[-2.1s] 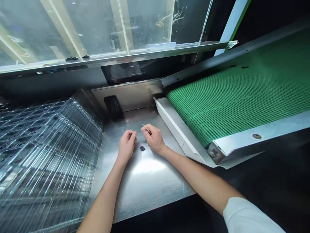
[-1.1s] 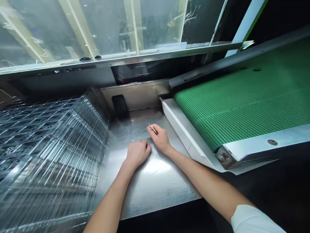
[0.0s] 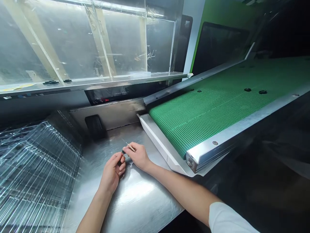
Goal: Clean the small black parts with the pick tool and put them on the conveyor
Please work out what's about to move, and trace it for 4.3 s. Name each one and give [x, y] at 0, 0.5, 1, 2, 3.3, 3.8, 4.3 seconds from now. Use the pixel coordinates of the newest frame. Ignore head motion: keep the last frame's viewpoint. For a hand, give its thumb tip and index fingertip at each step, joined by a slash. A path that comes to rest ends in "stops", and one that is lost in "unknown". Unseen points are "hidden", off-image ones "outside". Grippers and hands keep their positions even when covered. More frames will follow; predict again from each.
thin pick tool: [130, 147] [128, 150] [126, 152] [129, 150] [126, 152] stops
small black plastic part: [123, 153] [122, 154] [121, 154] [121, 153] [113, 150] stops
left hand: [124, 152]/[123, 156] [124, 151]/[123, 150] [122, 152]/[122, 152] [122, 153]/[123, 149] [112, 150]/[114, 147] stops
right hand: [124, 148]/[126, 153] [123, 151]/[124, 157] [120, 154]/[123, 158] [123, 151]/[124, 156] [120, 151]/[128, 158] stops

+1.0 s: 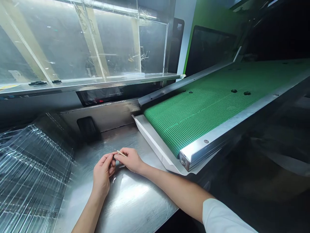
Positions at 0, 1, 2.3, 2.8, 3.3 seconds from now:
small black plastic part: [116, 156] [115, 155] [106, 153] stops
left hand: [116, 154]/[116, 154] [116, 155]/[118, 151] [106, 152]/[108, 149] stops

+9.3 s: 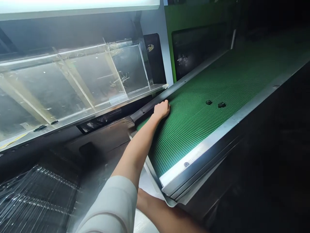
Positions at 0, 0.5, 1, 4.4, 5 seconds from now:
left hand: [170, 105]/[167, 105] [164, 106]/[162, 106] [161, 108]/[159, 107] [115, 160]/[114, 164] [106, 181]/[111, 176]

